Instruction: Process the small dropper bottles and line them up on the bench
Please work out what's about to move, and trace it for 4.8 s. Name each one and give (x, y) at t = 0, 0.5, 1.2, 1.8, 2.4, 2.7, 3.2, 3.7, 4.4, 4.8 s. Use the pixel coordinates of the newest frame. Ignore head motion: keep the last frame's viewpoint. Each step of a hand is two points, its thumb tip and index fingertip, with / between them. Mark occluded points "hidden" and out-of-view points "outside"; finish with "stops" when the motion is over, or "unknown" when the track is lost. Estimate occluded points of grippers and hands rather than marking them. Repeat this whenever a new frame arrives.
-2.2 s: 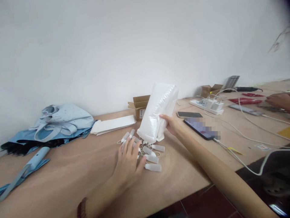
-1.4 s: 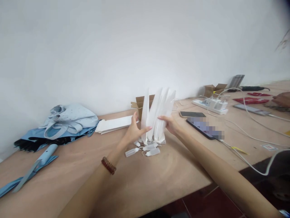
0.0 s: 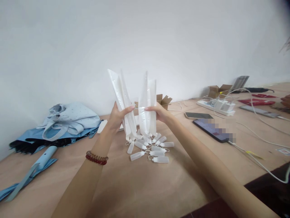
stack of white padded mailers: (135, 106) (134, 106) (133, 112) (128, 112) (135, 113) (142, 116) (137, 115) (133, 111) (128, 110) (130, 110)
left hand: (133, 108)/(130, 101) (129, 106)/(129, 103) (137, 113)/(136, 105) (131, 111)/(127, 104) (138, 112)/(137, 105) (150, 123)/(146, 107) (144, 121)/(140, 109) (141, 117)/(139, 111) (133, 113)/(133, 110) (134, 111)/(136, 108)
right hand: (146, 110)/(141, 103) (145, 108)/(142, 101) (134, 116)/(134, 106) (137, 112)/(139, 103) (140, 105)/(142, 98) (142, 101)/(145, 100) (137, 105)/(141, 101) (134, 113)/(133, 114) (141, 107)/(141, 105) (137, 108)/(138, 106)

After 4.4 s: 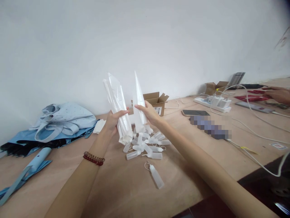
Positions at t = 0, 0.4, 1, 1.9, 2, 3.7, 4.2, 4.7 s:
stack of white padded mailers: (123, 109) (125, 109) (127, 112) (126, 109) (121, 111) (118, 121) stops
left hand: (128, 112)/(128, 108) (129, 110)/(131, 106) (119, 103)/(126, 104) (110, 120)/(114, 117) (104, 116)/(105, 113) (99, 127)/(98, 125) (99, 124)/(99, 126) unknown
right hand: (136, 105)/(137, 104) (131, 106)/(133, 105) (127, 114)/(129, 111) (143, 93)/(143, 96) (144, 95)/(144, 99) (137, 126)/(137, 118) (141, 118)/(139, 117) (139, 123)/(136, 119)

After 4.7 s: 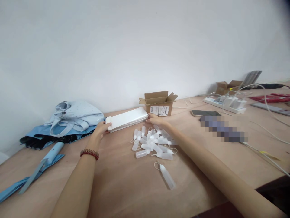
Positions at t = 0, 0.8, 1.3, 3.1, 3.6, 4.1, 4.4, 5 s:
stack of white padded mailers: (127, 118) (128, 118) (126, 118) (109, 120) (95, 123) (86, 111) (80, 109) (118, 113)
white padded mailer: (133, 118) (133, 118) (133, 118) (133, 118) (118, 126) (115, 112) (116, 117) (121, 125)
right hand: (146, 121)/(144, 118) (161, 105)/(156, 98) (163, 102)/(160, 103) (135, 103)/(132, 114) (127, 123)/(129, 119) (121, 112)/(122, 109) (127, 112)/(127, 115) (130, 124)/(130, 126)

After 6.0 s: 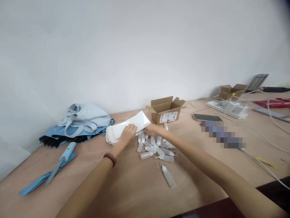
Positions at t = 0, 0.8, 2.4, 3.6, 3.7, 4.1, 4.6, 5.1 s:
stack of white padded mailers: (128, 128) (135, 122) (139, 124) (136, 125) stops
pile of small dropper bottles: (155, 148) (155, 148) (155, 148) (159, 144) (159, 145) (168, 140) (177, 132) (176, 133)
small translucent dropper bottle: (169, 176) (169, 176) (169, 176) (169, 176) (169, 176) (168, 171) (179, 148) (181, 147)
left hand: (135, 132)/(136, 131) (135, 132)/(135, 121) (128, 136)/(128, 122) (151, 163)/(145, 135) (154, 162)/(148, 135) (168, 154)/(160, 134) (172, 138)/(170, 127) (171, 149)/(165, 133)
right hand: (145, 131)/(145, 132) (162, 113)/(162, 101) (160, 123)/(159, 126) (172, 138)/(169, 124) (173, 153)/(170, 129) (172, 183)/(168, 148) (181, 155)/(178, 135) (180, 156)/(179, 134)

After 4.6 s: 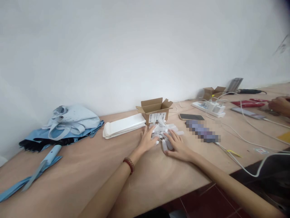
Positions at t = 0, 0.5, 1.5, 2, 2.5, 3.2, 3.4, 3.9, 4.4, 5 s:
pile of small dropper bottles: (163, 132) (161, 133) (160, 137) stops
small translucent dropper bottle: hidden hidden hidden hidden hidden hidden hidden (151, 145) (148, 147) (138, 137)
bunch of small dropper bottles: hidden hidden hidden (154, 159) (159, 156) (157, 159) (163, 157) (170, 142) (164, 148) (174, 126)
left hand: (157, 137)/(156, 127) (156, 148)/(152, 132) (152, 146)/(149, 133) (149, 144)/(150, 137) (162, 164)/(154, 165) (148, 148)/(150, 138) (148, 143)/(145, 131) (146, 148)/(151, 138) (148, 147)/(149, 144) (140, 140)/(139, 134)
right hand: (166, 153)/(164, 134) (164, 154)/(164, 133) (164, 152)/(165, 135) (166, 149)/(165, 138) (165, 154)/(166, 153) (160, 163)/(157, 156) (165, 161)/(161, 154) (169, 144)/(167, 139) (161, 143)/(161, 141) (168, 130)/(167, 128)

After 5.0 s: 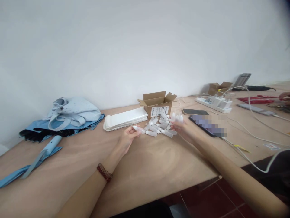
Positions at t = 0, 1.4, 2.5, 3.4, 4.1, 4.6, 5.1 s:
small translucent dropper bottle: (139, 130) (142, 135) hidden hidden hidden hidden hidden
bunch of small dropper bottles: (177, 119) (147, 133) (146, 134) (144, 139) (141, 138) (140, 140) (139, 143)
left hand: (141, 132)/(140, 127) (141, 136)/(144, 135) (134, 131)/(134, 127) (137, 142)/(137, 141) (136, 142)/(136, 141) (136, 145)/(136, 148) (135, 142)/(136, 145)
right hand: (171, 123)/(169, 121) (144, 141)/(145, 134) (142, 141)/(144, 134) (142, 143)/(144, 139) (143, 139)/(142, 135) (142, 139)/(142, 137) (142, 139)/(140, 140)

